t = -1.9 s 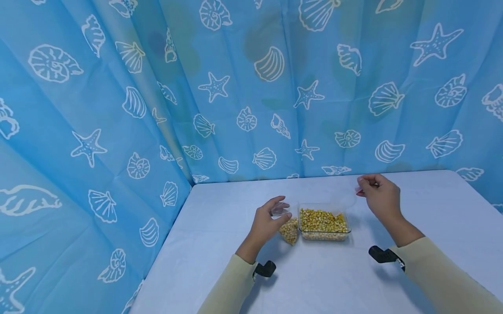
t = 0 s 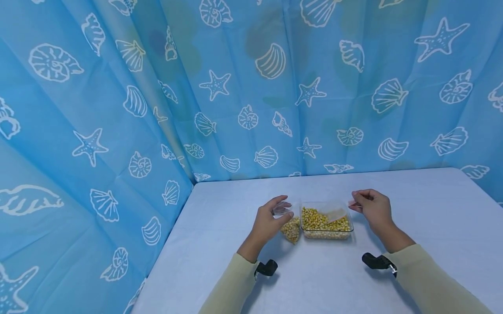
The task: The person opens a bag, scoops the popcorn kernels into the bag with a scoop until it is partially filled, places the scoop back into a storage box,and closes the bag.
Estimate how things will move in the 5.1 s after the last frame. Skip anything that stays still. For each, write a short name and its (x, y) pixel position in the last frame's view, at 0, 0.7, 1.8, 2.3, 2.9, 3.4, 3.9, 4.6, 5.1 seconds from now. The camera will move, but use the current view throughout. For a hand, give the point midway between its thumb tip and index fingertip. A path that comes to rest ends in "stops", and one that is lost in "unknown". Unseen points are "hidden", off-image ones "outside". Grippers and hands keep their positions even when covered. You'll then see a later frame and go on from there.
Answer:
translucent plastic scoop: (336, 213) (336, 215) (326, 216) (323, 218) (324, 214) (327, 211) (332, 201) (336, 192) (332, 188)
right hand: (354, 191) (351, 194) (340, 199) (342, 198) (348, 202) (354, 197) (360, 185) (365, 172) (361, 169)

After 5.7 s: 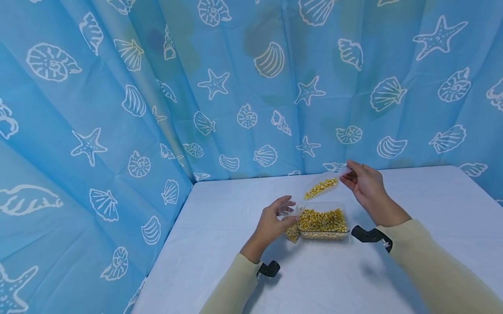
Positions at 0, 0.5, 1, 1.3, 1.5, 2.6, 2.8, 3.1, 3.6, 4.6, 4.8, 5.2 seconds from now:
translucent plastic scoop: (323, 186) (320, 189) (319, 190) (319, 190) (319, 190) (317, 190) (317, 190) (317, 191) (316, 191) (316, 188) (320, 186) (331, 194)
left hand: (298, 204) (298, 204) (298, 204) (298, 204) (298, 204) (298, 204) (298, 204) (299, 204) (299, 204) (295, 202) (292, 200) (289, 199)

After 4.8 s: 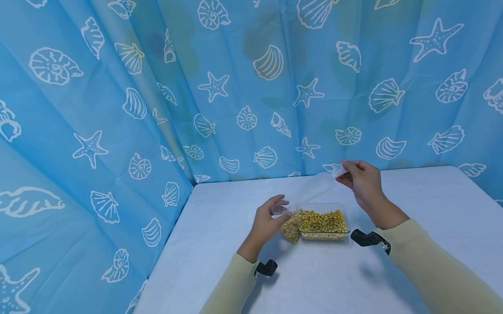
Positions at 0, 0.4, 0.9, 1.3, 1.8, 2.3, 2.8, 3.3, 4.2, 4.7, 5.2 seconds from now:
translucent plastic scoop: (319, 187) (330, 195) (330, 213) (330, 207) (324, 212) (324, 216) (321, 216) (323, 211) (327, 199) (324, 193) (315, 191)
right hand: (342, 163) (350, 172) (350, 186) (350, 184) (343, 190) (341, 195) (339, 196) (347, 198) (352, 184) (347, 174) (339, 172)

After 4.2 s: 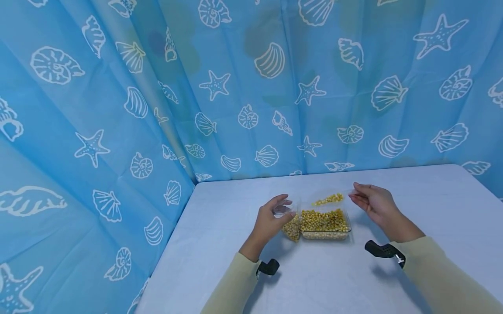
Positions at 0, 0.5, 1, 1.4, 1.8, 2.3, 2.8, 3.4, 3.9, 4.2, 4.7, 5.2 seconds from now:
translucent plastic scoop: (329, 198) (324, 192) (315, 190) (312, 192) (307, 193) (303, 195) (304, 194) (304, 193) (306, 193) (314, 192) (328, 190) (328, 208)
right hand: (354, 182) (349, 173) (341, 171) (337, 169) (335, 169) (332, 168) (330, 167) (329, 166) (329, 165) (335, 165) (349, 168) (352, 183)

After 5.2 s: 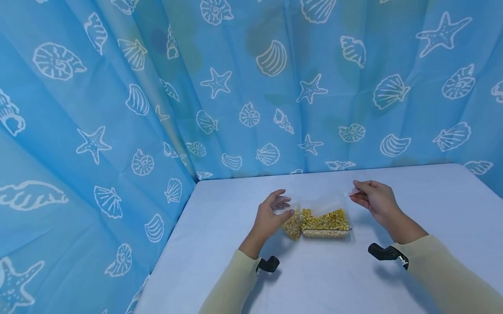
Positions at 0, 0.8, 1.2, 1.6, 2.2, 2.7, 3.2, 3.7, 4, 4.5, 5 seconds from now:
small clear zip bag of popcorn kernels: (292, 222) (291, 223) (290, 220) (290, 221) (289, 222) (289, 223) (289, 223) (289, 225) (289, 232) (297, 239) (302, 241)
translucent plastic scoop: (329, 204) (329, 216) (324, 212) stops
left hand: (293, 198) (292, 195) (282, 188) (284, 194) (288, 197) (288, 195) (286, 198) (278, 203) (275, 214) (284, 221) (289, 224)
right hand: (353, 181) (348, 200) (338, 196) (314, 207) (294, 218) (293, 216) (296, 216) (301, 211) (301, 213) (312, 221) (317, 225)

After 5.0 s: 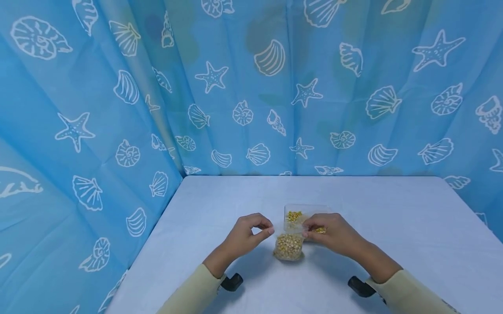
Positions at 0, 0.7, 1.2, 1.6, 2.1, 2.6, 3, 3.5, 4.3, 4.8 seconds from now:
left hand: (277, 227) (276, 228) (276, 226) (275, 228) (280, 227) (281, 227) (281, 227) (286, 228) stops
right hand: (304, 229) (307, 229) (302, 226) (299, 229) (299, 230) (294, 226) (293, 228) (294, 229) (290, 228) (289, 228)

